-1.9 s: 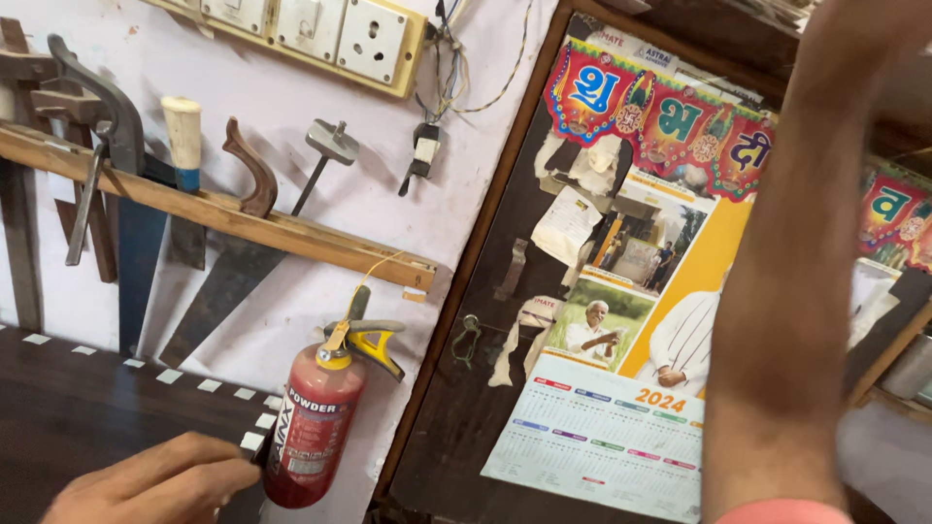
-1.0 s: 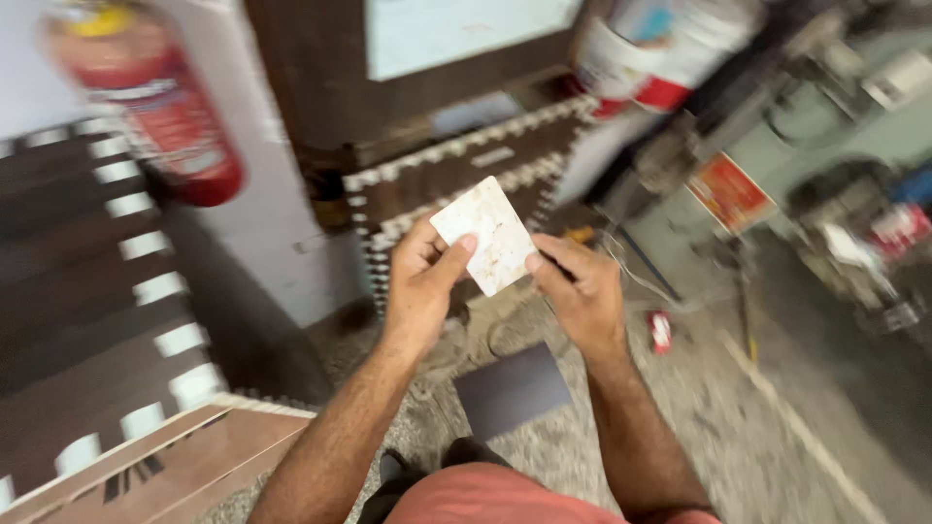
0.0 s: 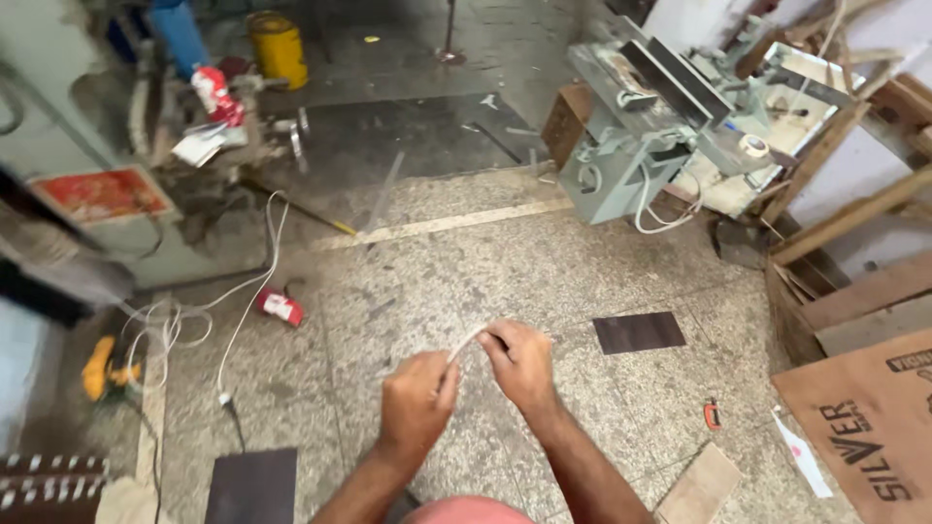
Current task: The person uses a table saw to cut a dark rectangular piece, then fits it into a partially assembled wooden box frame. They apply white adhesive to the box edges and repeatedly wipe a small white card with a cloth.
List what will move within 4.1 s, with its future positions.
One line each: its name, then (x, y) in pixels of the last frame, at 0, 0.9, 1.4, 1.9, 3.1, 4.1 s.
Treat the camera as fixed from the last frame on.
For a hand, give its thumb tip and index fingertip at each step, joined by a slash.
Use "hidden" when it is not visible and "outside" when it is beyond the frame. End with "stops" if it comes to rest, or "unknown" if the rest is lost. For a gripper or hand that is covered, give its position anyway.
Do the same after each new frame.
small white card: (467, 341) (495, 68) outside outside outside outside
left hand: (453, 365)/(449, 359) (487, 66)/(487, 68) outside outside outside outside
right hand: (482, 334)/(486, 331) (535, 86)/(540, 95) outside outside outside outside

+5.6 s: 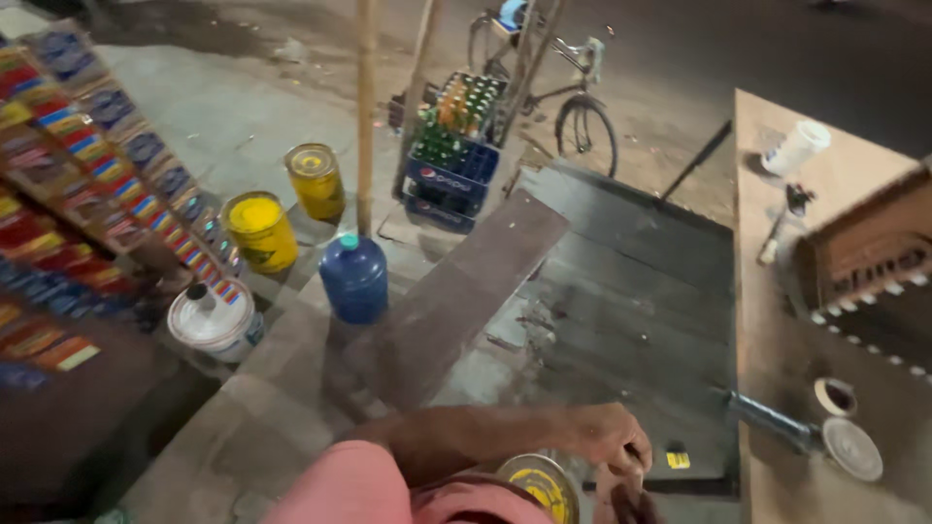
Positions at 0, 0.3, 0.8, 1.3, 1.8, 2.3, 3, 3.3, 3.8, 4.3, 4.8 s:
small white card: (635, 475) (627, 516) (671, 421) (649, 343) (692, 322) (740, 277) (865, 252) (868, 239) (853, 230) (848, 259) (841, 250)
left hand: (637, 475)/(644, 475) (659, 491)/(666, 489) (683, 403)/(687, 411) (664, 326)/(668, 332) (708, 303)/(714, 306) (758, 258)/(751, 264) (863, 228)/(869, 240) (868, 221)/(889, 225) (863, 220)/(872, 222) (874, 227)/(874, 231) (839, 245)/(838, 252)
right hand: (624, 474)/(624, 472) outside/(639, 517) (665, 436)/(667, 430) (650, 349)/(649, 357) (693, 331)/(697, 324) (743, 285)/(748, 281) (880, 272)/(882, 272) (854, 245)/(860, 250) (841, 231)/(841, 235) (862, 265)/(859, 278) (842, 250)/(851, 259)

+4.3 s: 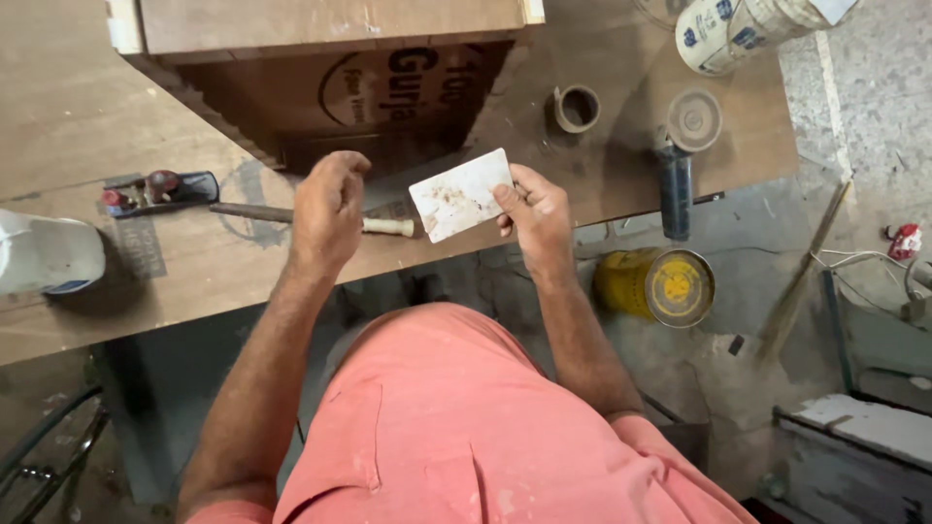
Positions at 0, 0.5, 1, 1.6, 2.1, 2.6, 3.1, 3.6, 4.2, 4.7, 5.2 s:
small white card: (462, 195) (439, 204) (422, 195) (358, 178) (404, 209) (412, 226) (395, 169) (398, 186) (435, 233) (436, 231) (449, 225)
left hand: (357, 164)/(363, 161) (420, 207)/(423, 199) (387, 209)/(388, 186) (346, 194)/(279, 149) (376, 207)/(365, 189) (379, 201)/(377, 170) (382, 213)/(380, 168) (387, 216)/(393, 184) (392, 219)/(393, 213) (417, 232)/(411, 230) (432, 232)/(436, 235)
right hand: (496, 186)/(489, 172) (467, 215)/(459, 190) (446, 201)/(449, 206) (409, 217)/(399, 188) (416, 197)/(409, 176) (424, 202)/(414, 194) (406, 186)/(402, 186) (414, 189)/(409, 201) (422, 219)/(418, 215) (428, 192)/(413, 204) (447, 184)/(433, 202)

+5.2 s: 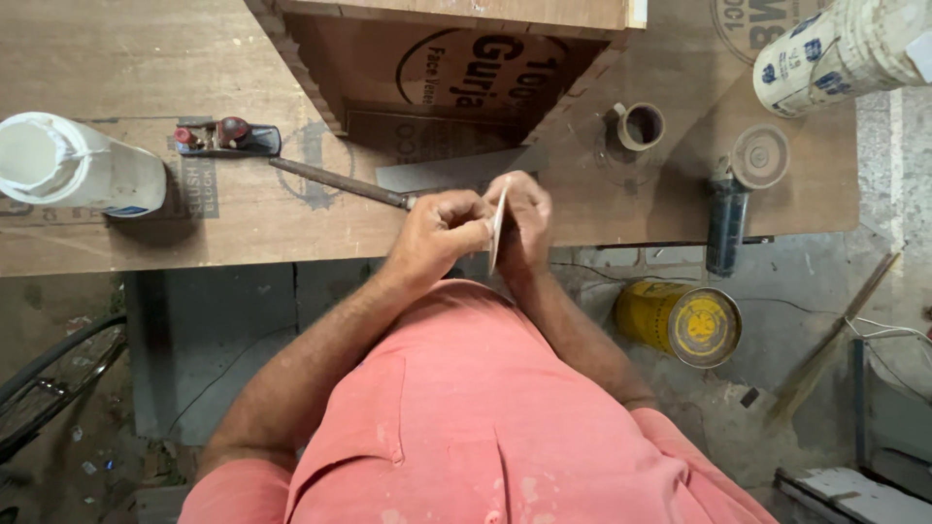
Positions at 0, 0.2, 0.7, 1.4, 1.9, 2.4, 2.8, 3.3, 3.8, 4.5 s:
small white card: (499, 224) (508, 218) (470, 189) (516, 136) (519, 130) (426, 194) (363, 225) (283, 268) (288, 251) (317, 220)
left hand: (488, 228)/(491, 231) (491, 237)/(493, 239) (490, 232)/(486, 227) (390, 243)/(385, 252) (407, 264)/(406, 254) (398, 222)/(401, 204) (326, 249)/(330, 222) (259, 290)/(255, 260) (269, 273)/(263, 227) (292, 211)/(271, 172)
right hand: (512, 183)/(492, 199) (522, 180)/(506, 190) (499, 223)/(489, 210) (509, 200)/(516, 175) (536, 137)/(537, 131) (488, 208)/(473, 193) (420, 221)/(409, 204) (339, 241)/(336, 238) (324, 211)/(319, 206) (336, 214)/(330, 201)

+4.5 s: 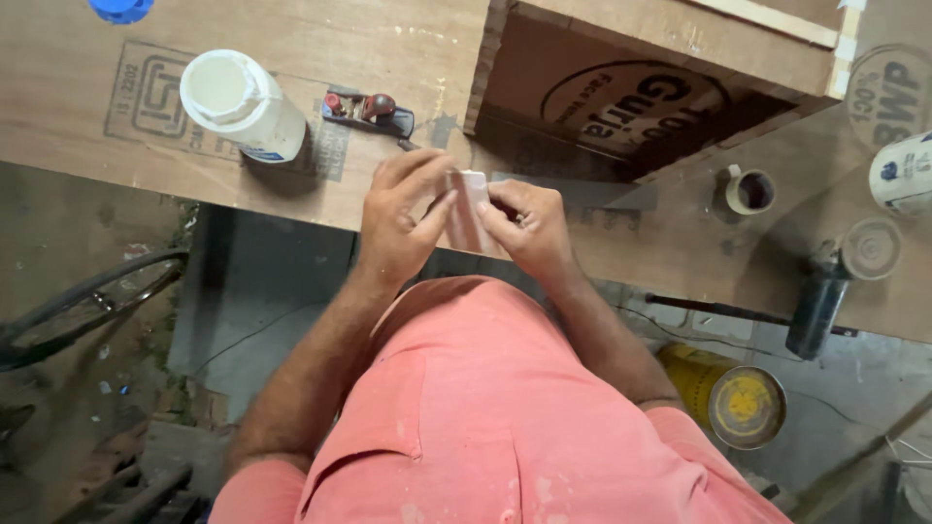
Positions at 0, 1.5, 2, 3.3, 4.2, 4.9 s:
small white card: (467, 211) (457, 179) (452, 171) (438, 158) (441, 175) (445, 189)
left hand: (451, 198)/(449, 160) (454, 184)/(465, 189) (460, 212)/(447, 216) (443, 201)/(438, 172) (431, 209)/(416, 208) (425, 216)/(414, 219)
right hand: (481, 210)/(477, 197) (473, 199)/(471, 184) (501, 172)/(496, 176) (452, 200)/(448, 191) (441, 217)/(435, 219) (453, 203)/(452, 207)

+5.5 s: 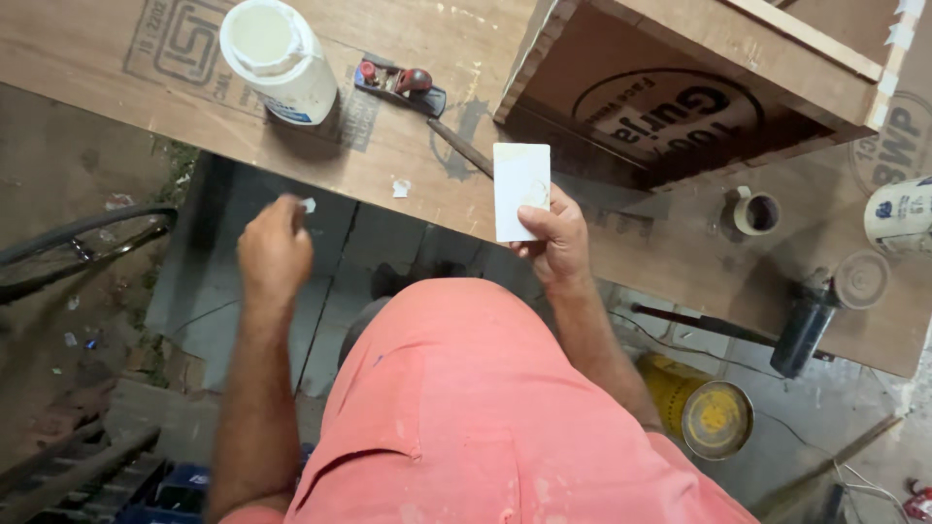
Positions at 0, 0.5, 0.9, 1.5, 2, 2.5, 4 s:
small white card: (521, 192) (497, 220) (489, 227) (479, 228) (473, 229) (470, 210) (487, 202)
left hand: (300, 214)/(297, 211) (459, 206)/(459, 185) (458, 216)/(453, 202) (442, 207)/(440, 199) (438, 212)/(435, 212) (415, 180)/(412, 179) (451, 174)/(454, 175)
right hand: (527, 210)/(518, 193) (494, 241)/(493, 220) (487, 248)/(486, 233) (477, 246)/(478, 237) (475, 250)/(470, 231) (479, 229)/(474, 215) (502, 218)/(485, 176)

